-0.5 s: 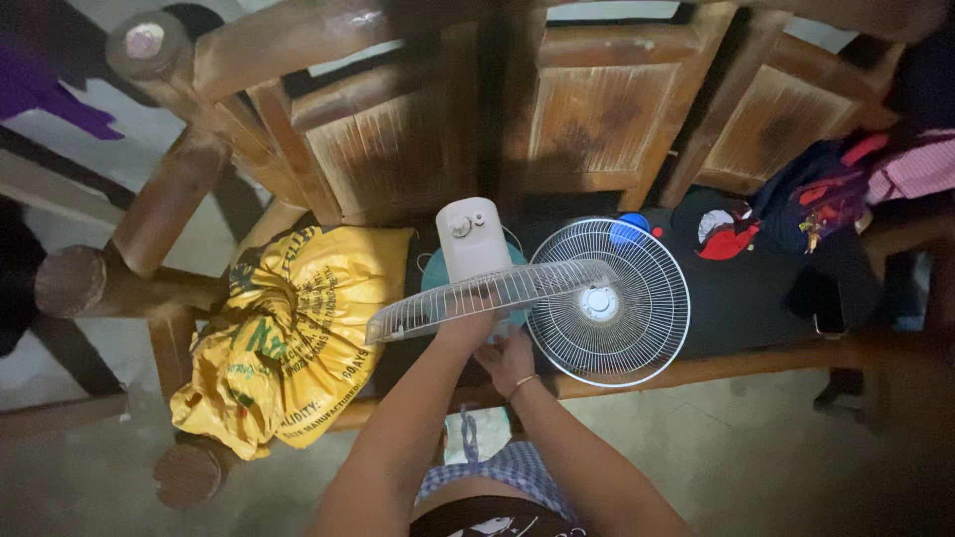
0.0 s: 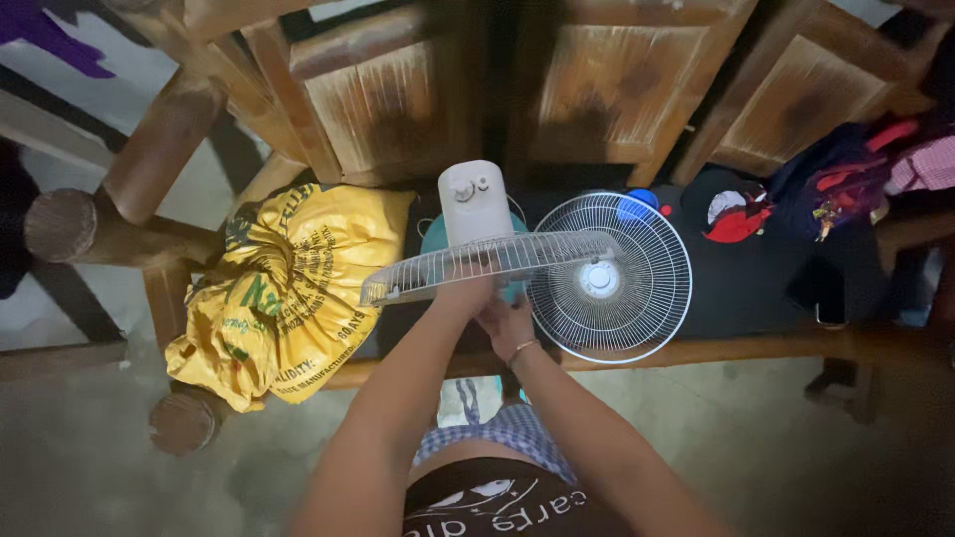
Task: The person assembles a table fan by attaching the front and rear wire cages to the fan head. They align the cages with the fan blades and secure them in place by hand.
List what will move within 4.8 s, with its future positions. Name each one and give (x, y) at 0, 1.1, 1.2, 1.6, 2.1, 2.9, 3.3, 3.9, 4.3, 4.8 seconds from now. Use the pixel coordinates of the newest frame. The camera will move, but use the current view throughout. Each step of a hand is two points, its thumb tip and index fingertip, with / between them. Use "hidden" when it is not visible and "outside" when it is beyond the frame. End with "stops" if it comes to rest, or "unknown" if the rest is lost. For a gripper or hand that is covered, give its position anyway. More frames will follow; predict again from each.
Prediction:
small white plastic lock nut: hidden hidden hidden hidden (486, 299) (487, 280) (485, 287) (490, 289) (494, 290) (489, 296)
left hand: (492, 276)/(494, 256) (486, 285)/(490, 254) (489, 280)/(489, 252) (492, 277)/(489, 247) (488, 276)/(485, 260) (475, 276)/(477, 258) (475, 268)/(477, 248) (476, 282)/(483, 256) (458, 300)/(459, 270) (476, 287)/(470, 274)
right hand: (500, 291)/(501, 282) (493, 286)/(487, 283) (505, 304)/(482, 309) (510, 304)/(489, 306) (468, 318)/(457, 310) (482, 291)/(473, 288) (500, 272)/(476, 273) (504, 277)/(487, 272) (509, 276)/(493, 272) (499, 286)/(475, 293)

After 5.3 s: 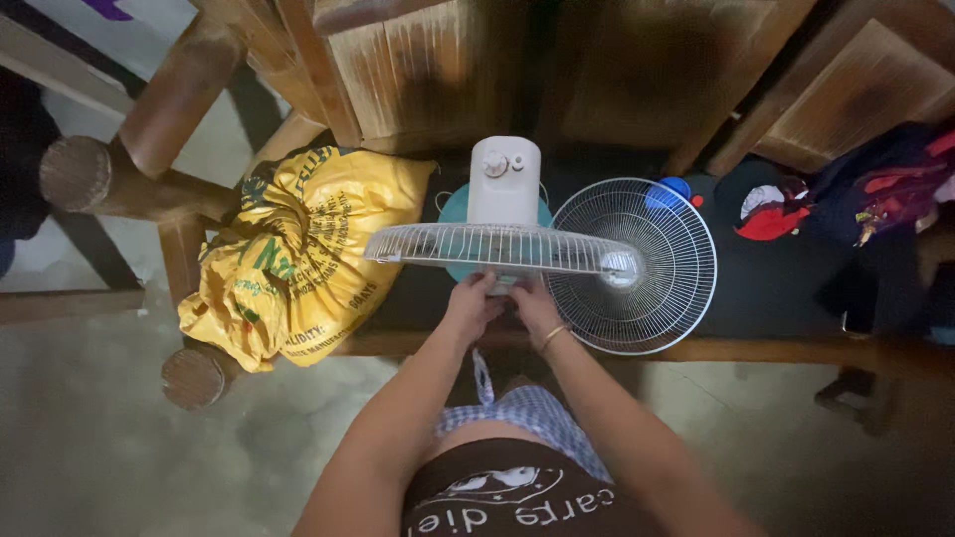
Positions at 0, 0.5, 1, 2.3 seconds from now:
small white plastic lock nut: (503, 283) (494, 278) (489, 284) (437, 357)
left hand: (491, 273)/(494, 274) (496, 283)/(476, 268) (484, 276)/(487, 273) (442, 334)/(443, 336)
right hand: (509, 288)/(512, 278) (510, 267)/(524, 254) (504, 260)/(530, 242) (582, 336)/(592, 344)

